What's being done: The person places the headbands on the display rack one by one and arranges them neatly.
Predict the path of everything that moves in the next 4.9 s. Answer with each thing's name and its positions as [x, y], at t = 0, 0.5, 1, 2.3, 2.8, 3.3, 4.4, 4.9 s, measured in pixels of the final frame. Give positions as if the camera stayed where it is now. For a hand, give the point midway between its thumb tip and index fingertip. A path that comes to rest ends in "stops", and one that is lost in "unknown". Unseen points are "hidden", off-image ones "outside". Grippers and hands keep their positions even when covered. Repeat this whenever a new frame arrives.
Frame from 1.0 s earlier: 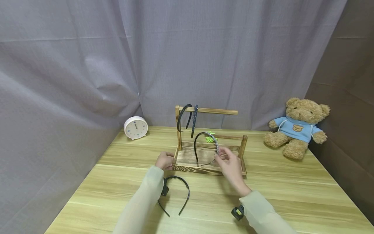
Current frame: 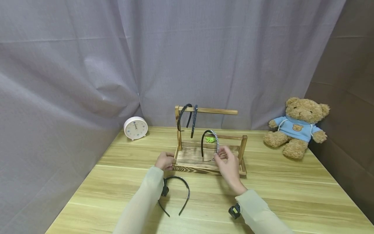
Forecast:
black headband with white beads: [212, 133] [215, 131] [219, 133] [232, 133] [235, 134] stops
right hand: [221, 152] [223, 151] [226, 152] [236, 151] [240, 151] [243, 155] [232, 169] [212, 179]

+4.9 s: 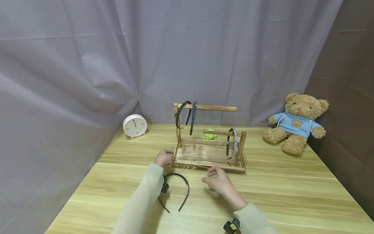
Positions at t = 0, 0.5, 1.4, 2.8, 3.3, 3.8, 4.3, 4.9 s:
black headband with blue beads: [176, 174] [176, 174] [179, 172] [194, 147] [198, 140] [201, 135] [203, 131] [208, 129]
right hand: [212, 175] [197, 182] [195, 182] [206, 166] [210, 160] [212, 156] [212, 152] [214, 149]

